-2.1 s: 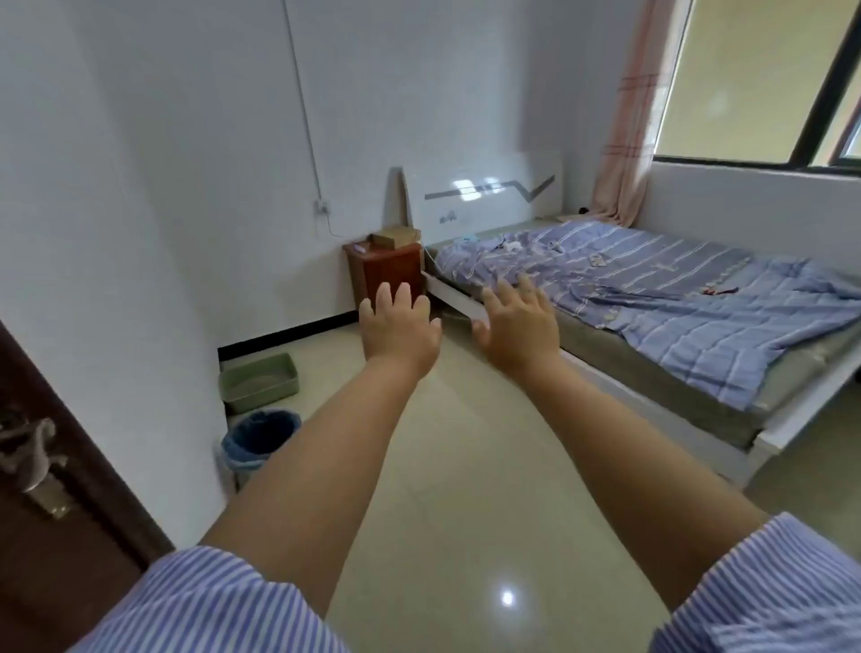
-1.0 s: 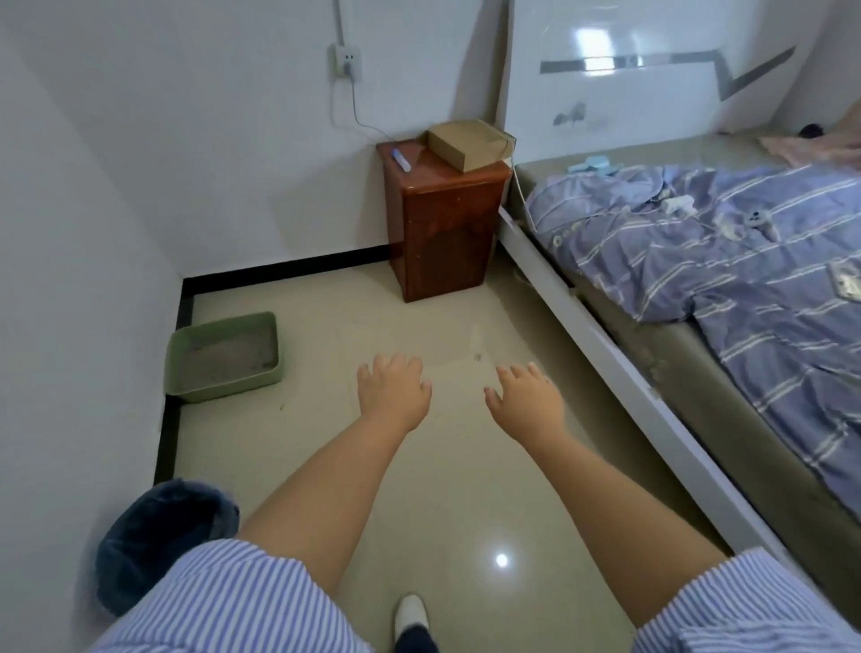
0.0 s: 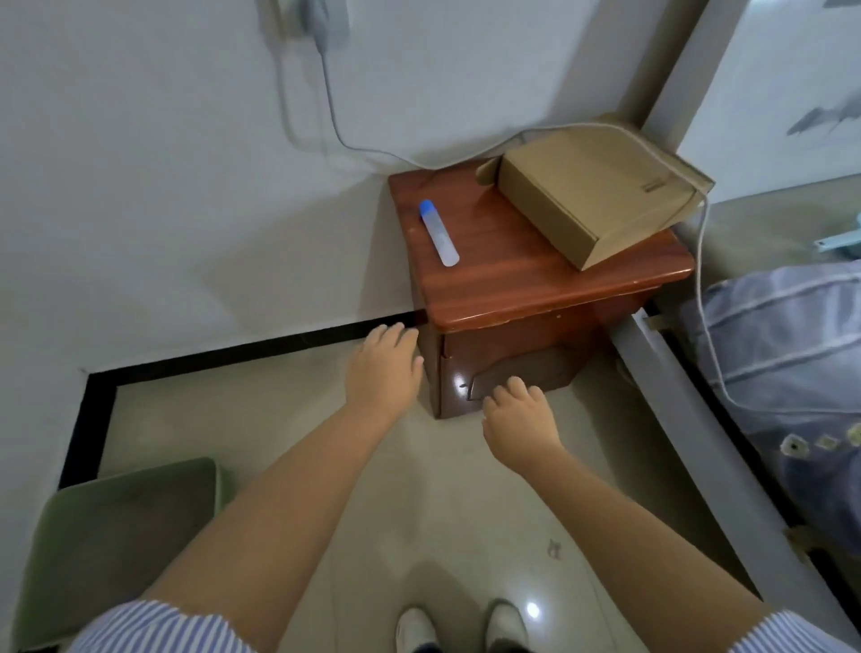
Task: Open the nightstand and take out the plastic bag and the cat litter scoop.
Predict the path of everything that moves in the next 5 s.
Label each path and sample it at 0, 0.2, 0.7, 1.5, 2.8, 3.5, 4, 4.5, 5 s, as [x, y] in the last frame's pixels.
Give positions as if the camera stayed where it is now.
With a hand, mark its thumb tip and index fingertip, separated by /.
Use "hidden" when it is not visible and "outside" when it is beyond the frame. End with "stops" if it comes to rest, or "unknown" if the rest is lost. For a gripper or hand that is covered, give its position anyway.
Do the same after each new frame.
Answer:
wooden nightstand door: [522, 368] [522, 368] [522, 371] [621, 457] [562, 390] stops
clear plastic bag with red print: hidden hidden hidden [469, 341] [469, 341] [469, 341] [459, 322] [493, 380] [591, 457]
white slotted litter scoop: hidden hidden hidden [503, 336] [503, 336] [503, 336] [511, 360] [528, 386] [609, 468]
left hand: [415, 350]/[410, 322] [437, 331]/[431, 313] [447, 329]/[436, 302] [647, 447]/[635, 441] [463, 399]/[469, 378] [464, 402]/[464, 381] [455, 340]/[443, 322] [493, 378]/[482, 385] [599, 433]/[595, 443]
right hand: [485, 431]/[493, 412] [482, 416]/[470, 388] [452, 390]/[446, 371] [681, 527]/[685, 511] [508, 378]/[512, 370] [492, 376]/[485, 365] [523, 397]/[508, 380] [520, 426]/[516, 416] [619, 541]/[622, 500]

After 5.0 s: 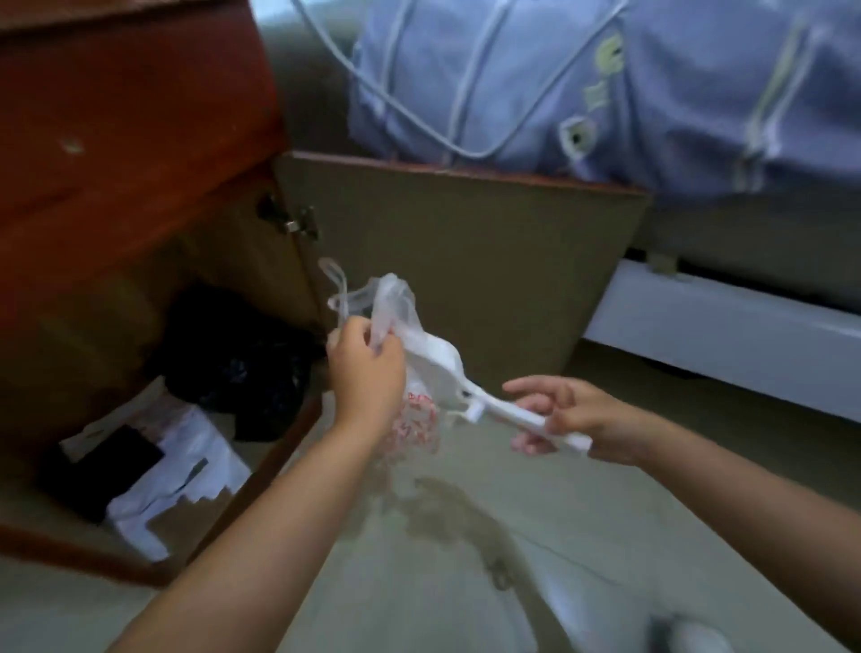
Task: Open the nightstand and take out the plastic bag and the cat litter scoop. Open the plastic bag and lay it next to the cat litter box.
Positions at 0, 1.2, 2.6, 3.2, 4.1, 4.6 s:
wooden nightstand door: [464, 263] [444, 366] outside hidden hidden hidden
clear plastic bag with red print: [401, 377] [294, 356] hidden hidden hidden hidden
white slotted litter scoop: [444, 374] [395, 313] outside hidden hidden hidden
left hand: [384, 334]/[385, 348] [250, 309]/[247, 342] unknown
right hand: [550, 459]/[497, 397] [569, 290]/[556, 298] outside unknown

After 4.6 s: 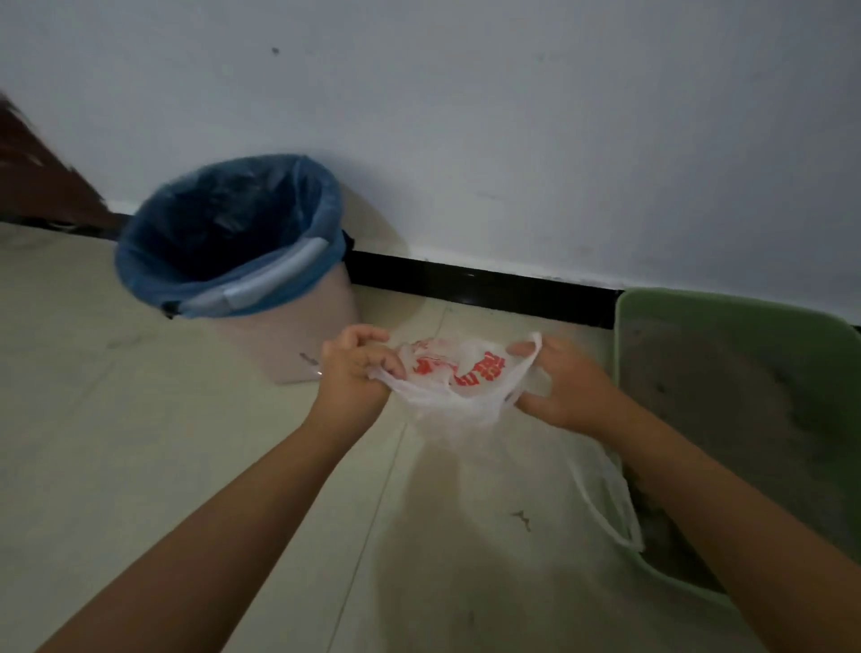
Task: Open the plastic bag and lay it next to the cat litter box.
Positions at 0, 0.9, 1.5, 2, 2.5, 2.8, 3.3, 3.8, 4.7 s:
clear plastic bag with red print: [457, 384] [434, 336] [435, 387] [452, 425] [480, 449] [502, 437] [502, 468] [478, 418] [451, 431]
left hand: [390, 378]/[410, 380] [378, 335]/[394, 331] [423, 420]/[378, 394] [419, 441]/[407, 437] [465, 457]/[432, 434] [424, 452]/[433, 460] unknown
right hand: [502, 398]/[511, 355] [466, 381]/[493, 333] [461, 371]/[467, 385] [467, 395]/[461, 406] [485, 414]/[482, 431] [569, 417]/[568, 421] [590, 432]/[578, 447] [568, 374]/[557, 368] [565, 479]/[544, 489]

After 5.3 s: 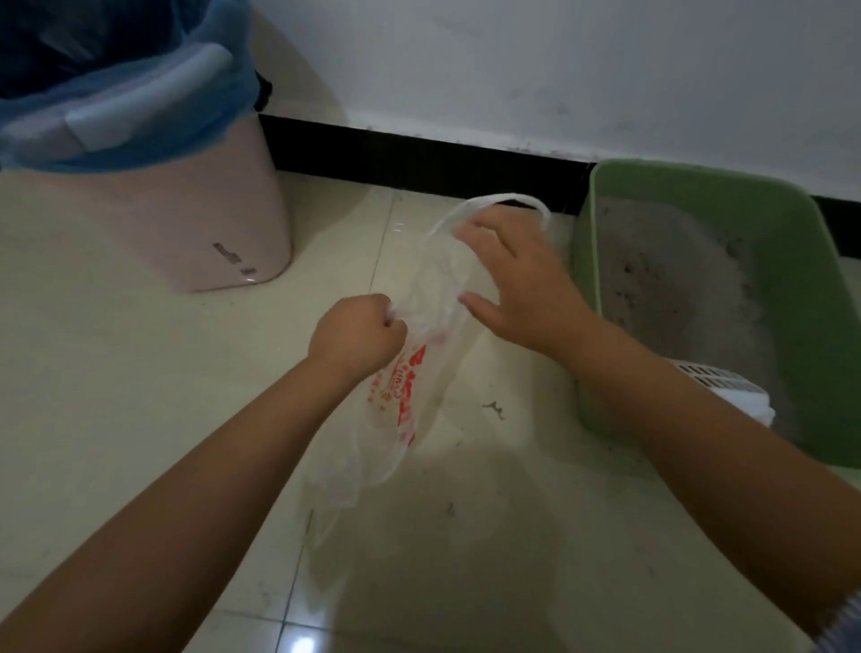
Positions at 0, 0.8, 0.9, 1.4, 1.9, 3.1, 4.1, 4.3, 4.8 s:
clear plastic bag with red print: [410, 364] [450, 387] [450, 383] [421, 360] [421, 339] [435, 365] [442, 388] [438, 336] [463, 305]
left hand: [387, 311]/[375, 330] [373, 321]/[389, 325] [331, 326]/[374, 324] [310, 311]/[332, 275] [296, 311]/[327, 285] [372, 331]/[369, 353] [402, 442]/[428, 436] [392, 385]/[417, 372] [513, 357]/[506, 341]
right hand: [461, 293]/[462, 235] [531, 304]/[533, 309] [531, 294]/[529, 298] [522, 301]/[540, 314] [526, 298]/[507, 288] [508, 415]/[459, 366] [451, 328]/[456, 312] [472, 305]/[462, 283] [720, 457]/[731, 404]

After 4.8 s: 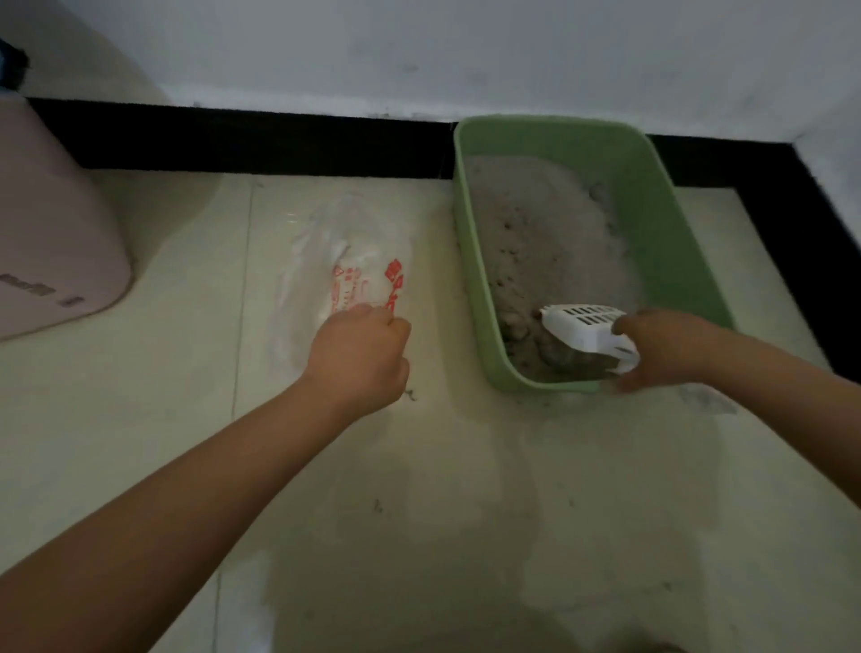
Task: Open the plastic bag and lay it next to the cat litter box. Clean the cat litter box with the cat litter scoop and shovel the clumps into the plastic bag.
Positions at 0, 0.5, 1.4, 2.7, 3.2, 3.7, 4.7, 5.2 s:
clear plastic bag with red print: [343, 276] [343, 276] [343, 276] [343, 276] [343, 276] [339, 332] [323, 300] [323, 300]
white slotted litter scoop: [595, 333] [721, 298] [647, 309] [641, 271] [629, 277] [410, 260] [613, 295] [567, 305]
gray-brown litter clump: [554, 353] [554, 353] [563, 327] [593, 283] [573, 294] [400, 286] [299, 286] [299, 286]
left hand: [402, 338]/[394, 322] [524, 345]/[486, 348] [543, 366]/[511, 355] [542, 362]/[510, 354] [545, 362]/[509, 353] [293, 322]/[263, 317] [481, 313]/[472, 312] [537, 358]/[505, 362]
right hand: [604, 388]/[607, 337] [718, 318]/[723, 327] [623, 349]/[644, 347] [630, 323]/[651, 345] [623, 333]/[642, 352] [453, 304]/[476, 321] [648, 324]/[697, 336] [555, 343]/[599, 346]

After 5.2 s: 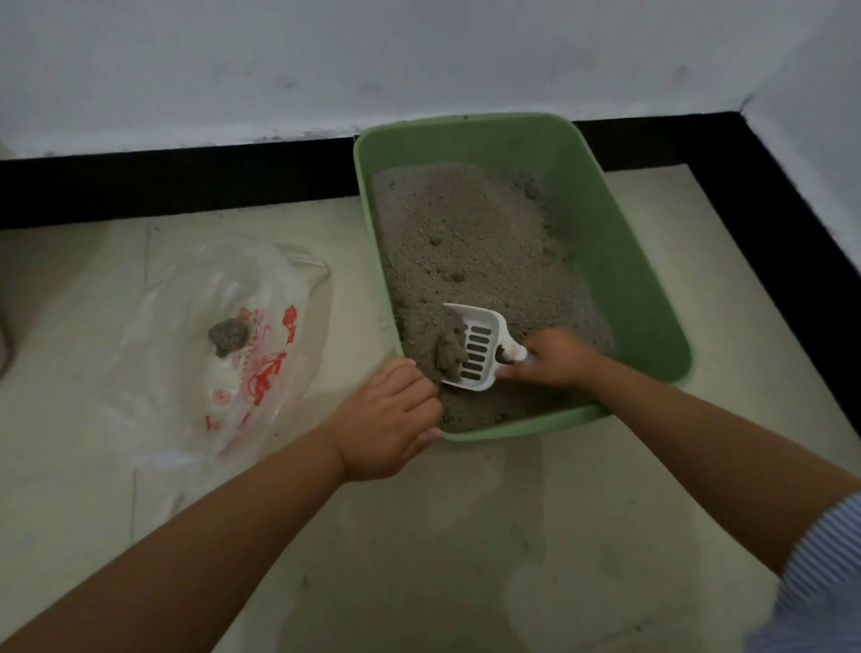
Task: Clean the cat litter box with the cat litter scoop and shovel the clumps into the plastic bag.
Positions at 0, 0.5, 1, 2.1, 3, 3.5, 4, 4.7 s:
clear plastic bag with red print: [222, 357] [222, 357] [222, 357] [177, 371] [170, 355] stops
white slotted litter scoop: [474, 347] [526, 288] [534, 282] [167, 319] [448, 223] [478, 359] [464, 318] [515, 270]
gray-brown litter clump: [449, 350] [534, 282] [531, 277] [215, 303] [201, 361] stops
bunch of small litter clumps: hidden [414, 334] [414, 334] [414, 334] [414, 334] [414, 334] [433, 313] [501, 283]
left hand: [449, 409]/[426, 408] [451, 415]/[428, 405] [452, 418]/[431, 402] outside/[26, 375] [236, 350]/[251, 336] [444, 405]/[423, 398] [447, 413]/[423, 401] [446, 414]/[426, 391]
right hand: [492, 370]/[536, 372] [558, 327]/[595, 336] [561, 319]/[609, 339] [213, 337]/[277, 330] [502, 258]/[538, 277] [513, 373]/[554, 377] [495, 345]/[505, 353] [546, 310]/[563, 335]

